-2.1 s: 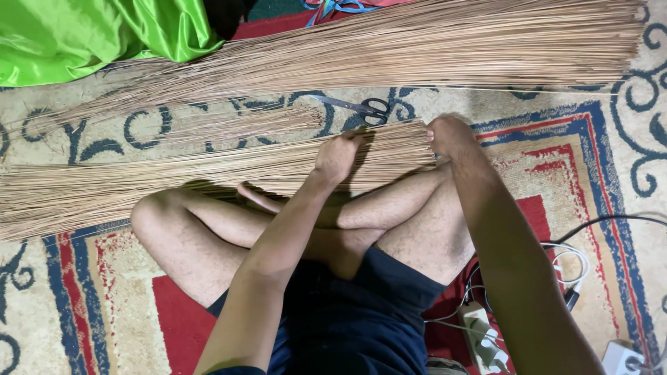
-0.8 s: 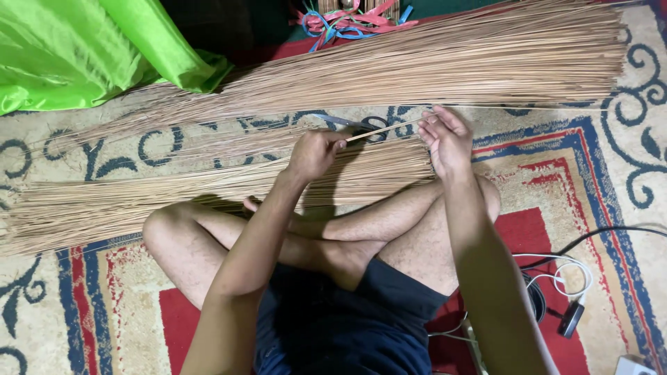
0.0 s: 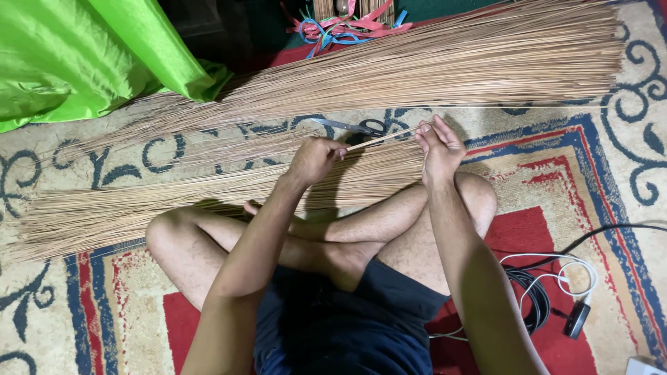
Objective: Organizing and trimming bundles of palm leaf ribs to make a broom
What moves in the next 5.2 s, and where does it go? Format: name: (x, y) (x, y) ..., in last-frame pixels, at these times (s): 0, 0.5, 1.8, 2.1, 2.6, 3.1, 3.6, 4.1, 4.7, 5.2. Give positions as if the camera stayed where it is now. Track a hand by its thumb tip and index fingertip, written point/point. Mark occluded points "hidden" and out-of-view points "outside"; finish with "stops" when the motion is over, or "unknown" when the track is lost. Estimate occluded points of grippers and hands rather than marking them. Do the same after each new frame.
thin pair of palm leaf ribs: (345, 150) (340, 152) (343, 158) (325, 159) (340, 155) (341, 159) (391, 158) (427, 158) (404, 180) (403, 173)
left hand: (344, 153)/(350, 154) (336, 156)/(340, 162) (334, 172)/(338, 172) (305, 178)/(310, 175) (313, 179)/(319, 176) (327, 178)/(333, 171) (326, 181)/(328, 173) (302, 177)/(306, 170) (301, 189)/(309, 184) (269, 174)/(273, 166)
right hand: (423, 126)/(436, 116) (422, 129)/(434, 118) (354, 172)/(351, 170) (390, 166)/(389, 162) (374, 170)/(368, 167) (350, 175)/(347, 173) (361, 174)/(357, 170) (399, 163)/(397, 162) (325, 189)/(325, 189) (334, 176)/(328, 177)

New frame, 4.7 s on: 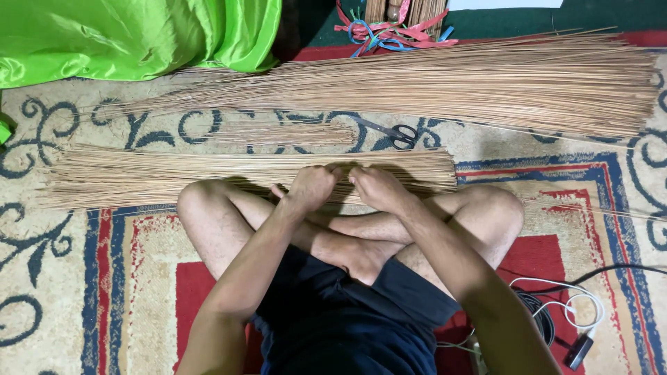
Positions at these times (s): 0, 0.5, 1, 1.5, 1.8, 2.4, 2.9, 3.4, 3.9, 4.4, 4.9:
black-handled scissors: (390, 132) (390, 132) (390, 132) (393, 133) (389, 132) (380, 123) (342, 131) (339, 133) (340, 135) (348, 122) (384, 131)
thin pair of palm leaf ribs: (432, 186) (433, 180) (441, 186) (449, 187) (431, 181) (427, 191) (405, 205) (404, 206) (401, 210) (418, 197) (425, 186)
left hand: (329, 181)/(336, 178) (302, 162)/(306, 154) (335, 159)/(336, 146) (320, 160)/(325, 152) (323, 158)/(327, 150) (329, 153)/(334, 145) (333, 153)/(338, 145) (335, 152)/(340, 144) (334, 155)/(339, 147) (331, 157)/(336, 150) (328, 159)/(333, 151)
right hand: (354, 184)/(353, 184) (364, 173)/(358, 173) (353, 164)/(350, 174) (402, 141)/(409, 138) (400, 143)/(407, 135) (389, 148)/(402, 137) (358, 139)/(370, 133) (357, 136)/(364, 133) (354, 142)/(361, 132) (364, 131)/(370, 119) (397, 145)/(401, 133)

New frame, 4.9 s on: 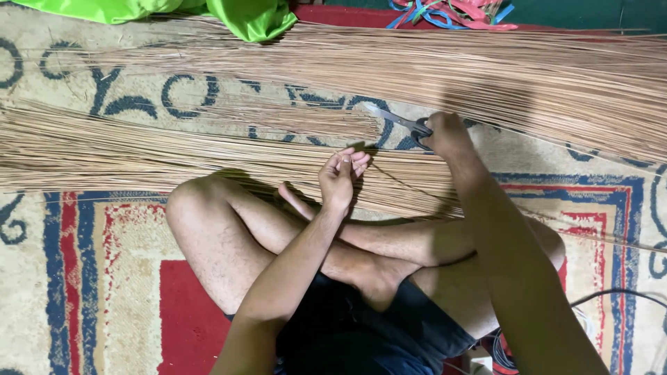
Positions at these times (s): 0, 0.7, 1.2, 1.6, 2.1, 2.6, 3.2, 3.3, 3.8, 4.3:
thin pair of palm leaf ribs: (456, 207) (478, 198) (485, 205) (466, 187) (386, 177) (372, 174) (287, 163) (288, 163) hidden hidden
left hand: (346, 157)/(353, 149) (287, 130)/(292, 119) (364, 187)/(379, 158) (308, 166)/(314, 160) (363, 183)/(365, 179) (348, 186)/(354, 179) (326, 179)/(327, 176) (327, 178)/(328, 177) (323, 175)/(323, 173) (327, 176)/(323, 167)
right hand: (422, 144)/(429, 130) (414, 176)/(409, 183) (392, 179)/(386, 178) (433, 187)/(427, 183) (398, 188)/(395, 186) (403, 185)/(399, 181) (416, 183)/(416, 177) stops

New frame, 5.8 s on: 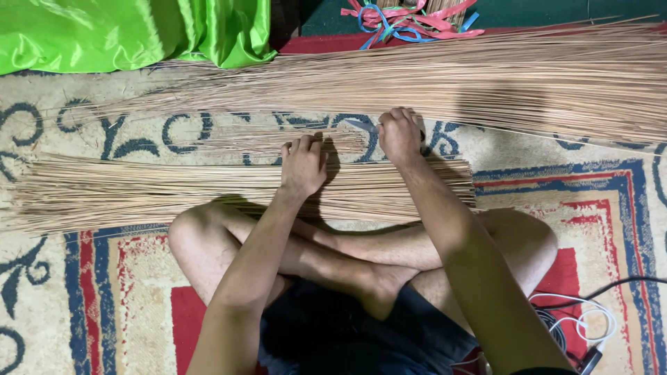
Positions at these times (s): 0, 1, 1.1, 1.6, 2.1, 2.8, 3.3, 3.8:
thin pair of palm leaf ribs: (377, 124) (378, 117) (383, 118) (367, 159) (368, 168) (350, 173) (334, 173) (311, 179)
left hand: (326, 158)/(320, 149) (325, 154)/(326, 150) (328, 155)/(331, 151) (353, 172)/(360, 167) (334, 180)/(333, 174) (334, 185)/(335, 185) (318, 183)/(318, 183) (350, 192)/(350, 193)
right hand: (378, 128)/(382, 122) (387, 122)/(387, 117) (390, 123)/(391, 119) (374, 171)/(373, 167) (400, 176)/(398, 174) (394, 183)/(392, 181) (415, 183)/(414, 180) (382, 189)/(382, 187)

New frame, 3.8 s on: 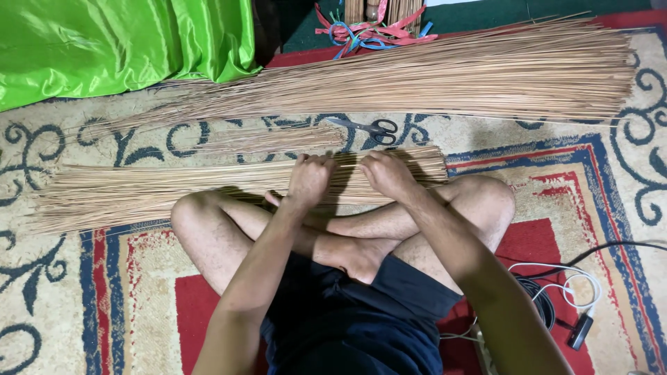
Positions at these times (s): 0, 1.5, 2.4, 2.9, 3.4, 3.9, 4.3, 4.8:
thin pair of palm leaf ribs: (297, 162) (310, 158) (312, 162) (311, 162) (314, 152) (311, 157) (313, 157) (315, 151)
left hand: (332, 170)/(332, 172) (339, 161)/(345, 160) (337, 173)/(339, 170) (340, 172)/(341, 169) (330, 152)/(332, 153) (327, 157)/(329, 158) (329, 157)/(331, 160) (333, 151)/(334, 153)
right hand: (361, 168)/(362, 168) (443, 149)/(440, 149) (433, 163)/(428, 162) (430, 168)/(429, 164) (442, 132)/(442, 124) (433, 129)/(450, 116) (435, 127)/(450, 117) (441, 128)/(455, 119)

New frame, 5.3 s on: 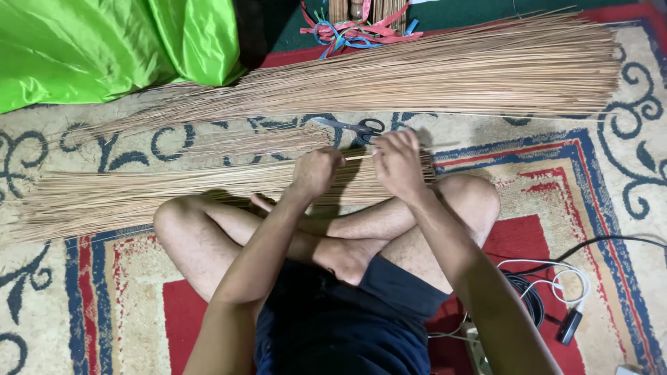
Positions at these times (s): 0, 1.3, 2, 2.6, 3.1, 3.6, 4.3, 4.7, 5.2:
thin pair of palm leaf ribs: (313, 162) (321, 165) (334, 164) (344, 157) (339, 166) (386, 167) (394, 165) (398, 162) (400, 163)
left hand: (338, 164)/(338, 167) (306, 176)/(310, 178) (305, 180)/(310, 177) (304, 175)/(306, 173) (327, 179)/(332, 177) (298, 177)/(302, 178) (313, 174)/(312, 168) (302, 148)/(304, 139) (301, 152)/(304, 143)
right hand: (376, 150)/(369, 142) (383, 168)/(379, 165) (379, 172)/(376, 171) (382, 169)/(377, 167) (349, 176)/(346, 176) (370, 175)/(370, 180) (324, 155)/(324, 163) (322, 157)/(323, 167) (372, 138)/(378, 128)

